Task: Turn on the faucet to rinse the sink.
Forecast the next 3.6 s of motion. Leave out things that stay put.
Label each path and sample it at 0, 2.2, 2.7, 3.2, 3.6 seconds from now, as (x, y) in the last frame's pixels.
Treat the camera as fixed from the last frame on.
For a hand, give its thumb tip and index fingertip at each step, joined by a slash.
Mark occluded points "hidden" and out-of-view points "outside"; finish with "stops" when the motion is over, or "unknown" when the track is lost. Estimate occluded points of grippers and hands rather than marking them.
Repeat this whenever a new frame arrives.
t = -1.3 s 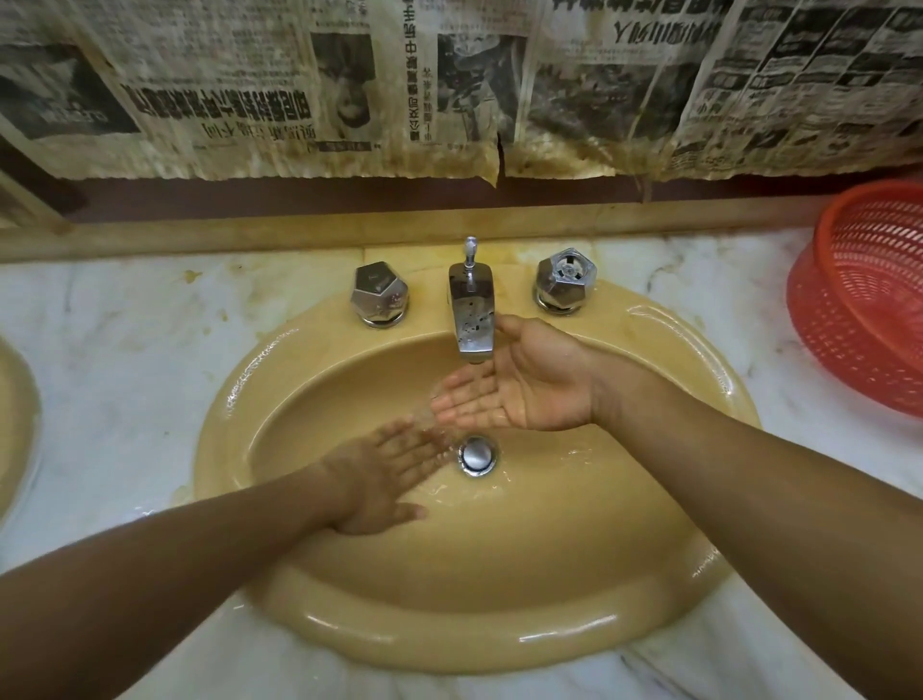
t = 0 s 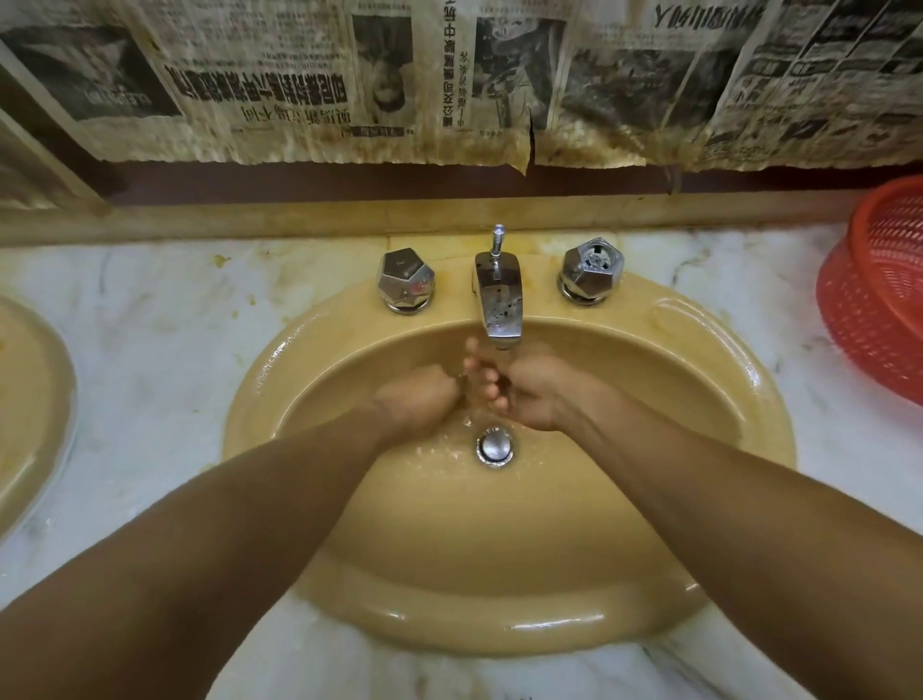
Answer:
left hand: (468, 397)/(460, 407) (483, 497)/(486, 431) (392, 480)/(437, 458) (528, 524)/(528, 509) (463, 495)/(462, 429)
right hand: (471, 362)/(461, 372) (497, 371)/(477, 418) (477, 356)/(462, 397) (532, 482)/(533, 511) (504, 364)/(466, 374)

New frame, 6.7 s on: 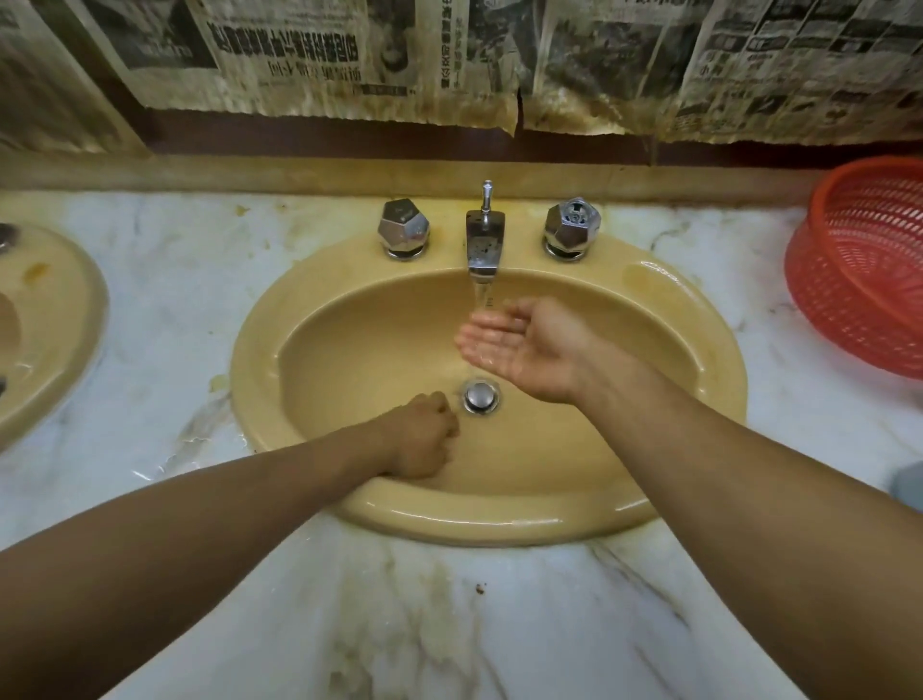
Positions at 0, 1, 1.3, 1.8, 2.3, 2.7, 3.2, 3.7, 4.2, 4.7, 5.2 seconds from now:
right hand: (503, 312)/(470, 325) (292, 347)/(273, 372) (280, 313)/(271, 339) (495, 302)/(461, 301) (407, 262)/(387, 267) (486, 295)/(451, 291) (522, 255)/(467, 262) (505, 258)/(455, 258) (514, 248)/(459, 255) (522, 275)/(483, 279) (517, 285)/(475, 285)

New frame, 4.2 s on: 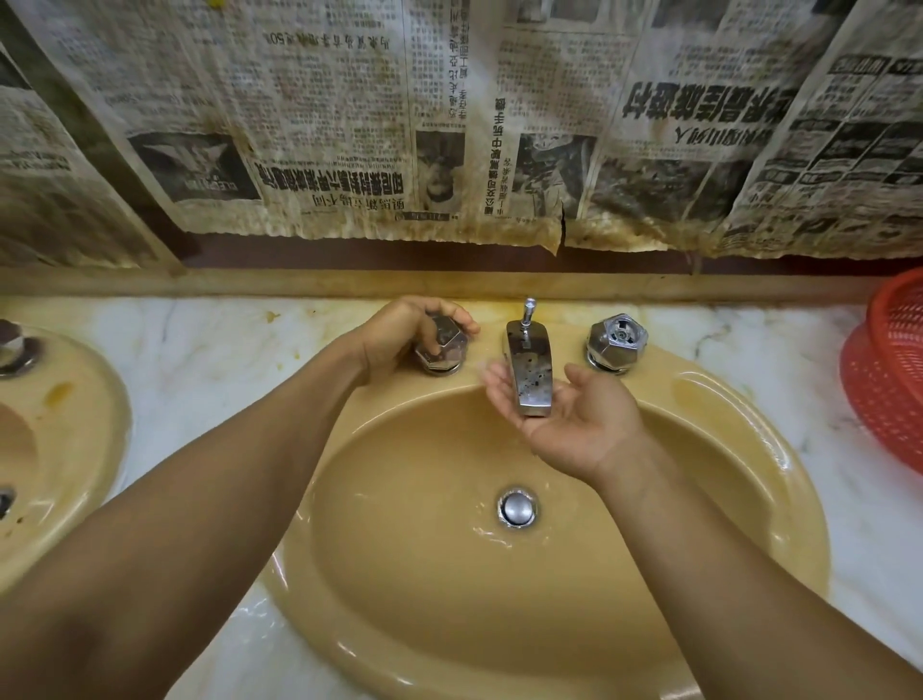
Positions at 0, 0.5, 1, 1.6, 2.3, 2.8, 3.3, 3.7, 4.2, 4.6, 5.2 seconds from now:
left hand: (431, 357)/(466, 333) (502, 365)/(492, 309) (466, 428)/(489, 390) (505, 425)/(533, 380) (576, 421)/(594, 348) unknown
right hand: (560, 371)/(502, 378) (569, 398)/(525, 398) (566, 412)/(522, 415) (629, 362)/(598, 379) (727, 378)/(683, 380) (550, 407)/(507, 412) (765, 412)/(714, 421) (880, 495)/(851, 508) outside/(895, 479) (853, 468)/(798, 475) (528, 404)/(501, 413)

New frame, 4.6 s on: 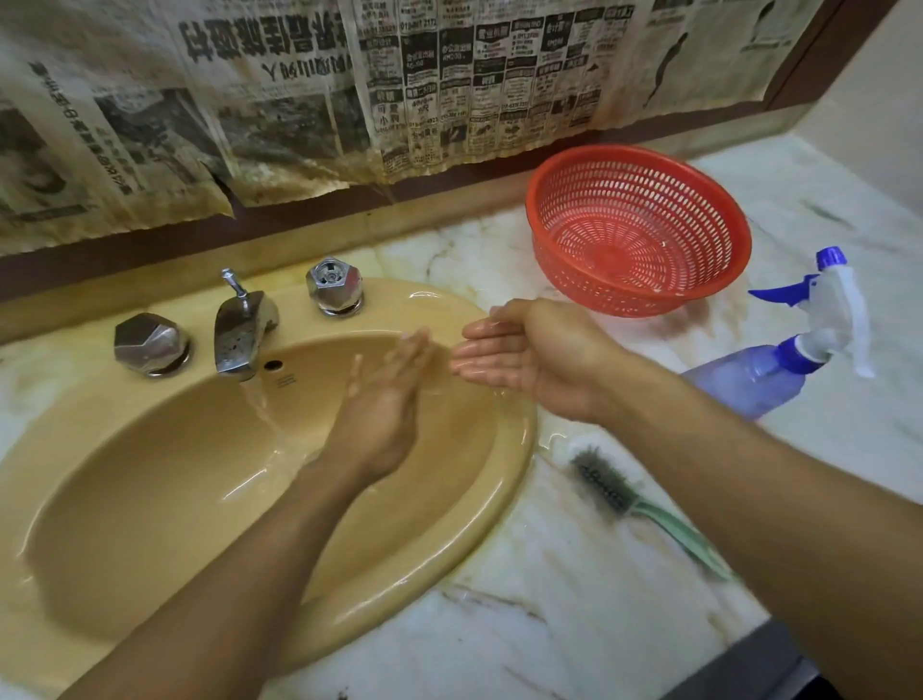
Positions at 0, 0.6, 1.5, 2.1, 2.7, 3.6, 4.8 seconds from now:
green-handled scrub brush: (645, 508) (645, 508) (645, 508) (672, 479) (655, 432) stops
left hand: (405, 389)/(431, 342) (233, 395)/(238, 406) (529, 446)/(527, 444) (543, 427)/(556, 395) (497, 630)/(513, 546) (423, 458)/(418, 412) (247, 379)/(254, 378)
right hand: (492, 321)/(466, 343) (243, 370)/(201, 388) (581, 326)/(566, 345) (645, 467)/(640, 454) (572, 423)/(564, 398) (478, 382)/(459, 376) (262, 374)/(240, 377)

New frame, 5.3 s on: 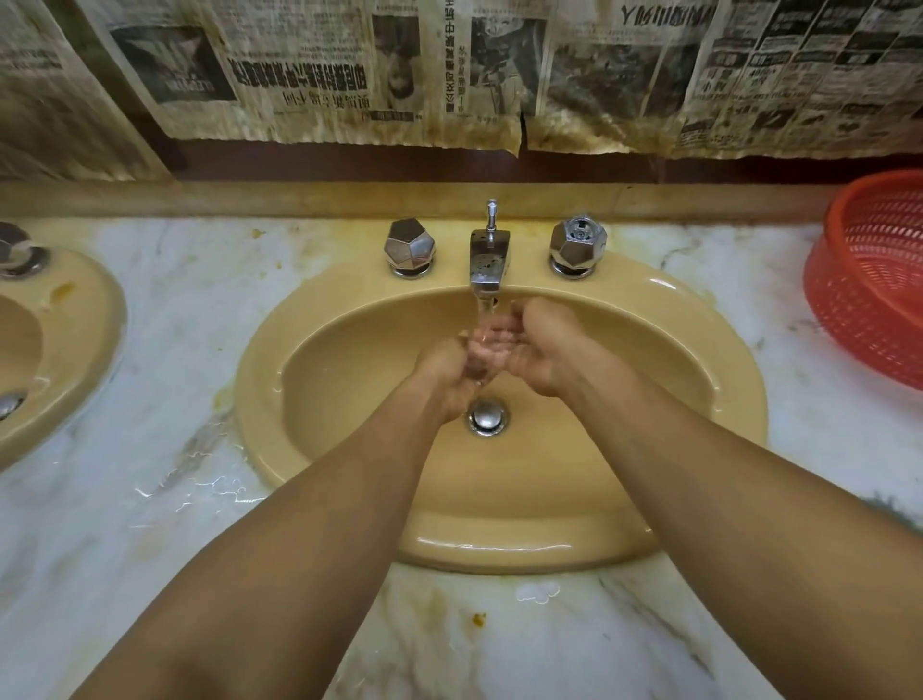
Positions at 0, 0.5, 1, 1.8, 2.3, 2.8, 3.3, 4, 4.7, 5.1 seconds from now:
left hand: (470, 351)/(488, 342) (434, 336)/(450, 358) (401, 378)/(416, 382) (355, 457)/(352, 479) (340, 527)/(357, 481) (376, 596)/(361, 489) (235, 478)/(284, 444) (236, 471)/(281, 441) (263, 468)/(309, 437) (275, 449)/(306, 435)
right hand: (510, 317)/(484, 322) (493, 291)/(470, 335) (492, 325)/(460, 342) (404, 449)/(389, 483) (491, 343)/(456, 340) (511, 592)/(511, 650) outside/(289, 578) outside/(372, 591) outside/(440, 608) (120, 621)/(171, 517)

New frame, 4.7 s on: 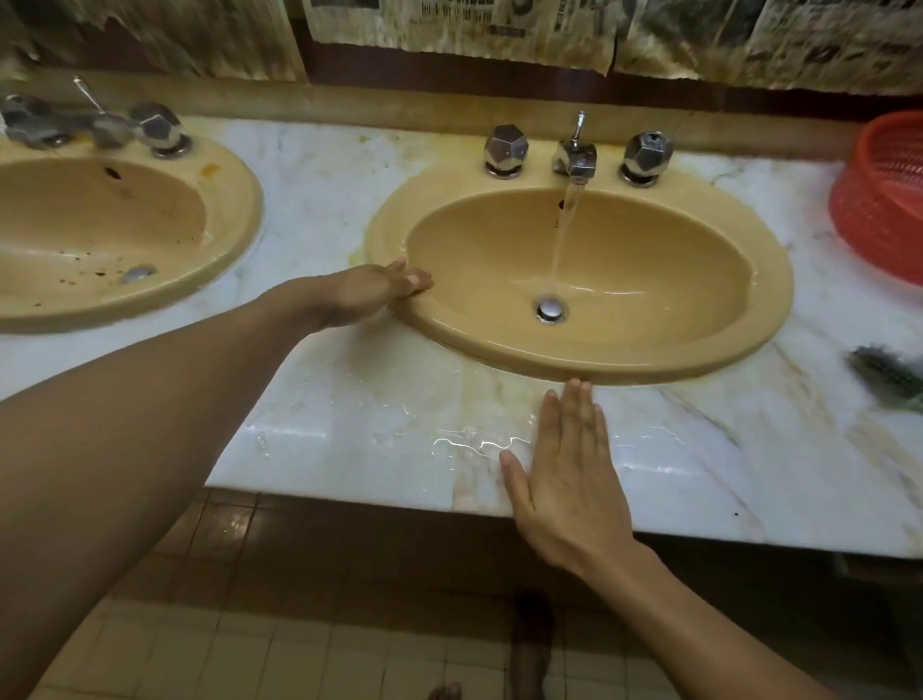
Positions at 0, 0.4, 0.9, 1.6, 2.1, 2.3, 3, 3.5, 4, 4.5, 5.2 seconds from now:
left hand: (428, 277)/(437, 281) (425, 275)/(434, 281) (428, 290)/(440, 292) (490, 241)/(509, 267) (526, 282)/(542, 277) (534, 281)/(543, 281) (486, 248)/(487, 259) (435, 276)/(447, 260) (493, 206)/(480, 152) (489, 202)/(474, 153) (611, 181)/(616, 191)
right hand: (503, 450)/(551, 387) (318, 382)/(338, 327) (545, 281)/(527, 265) (554, 196)/(527, 214) (575, 205)/(543, 228) (578, 212)/(546, 234) (574, 192)/(524, 215) (571, 221)/(537, 231) (571, 202)/(528, 204) (585, 191)/(542, 190) (700, 119)/(672, 121)

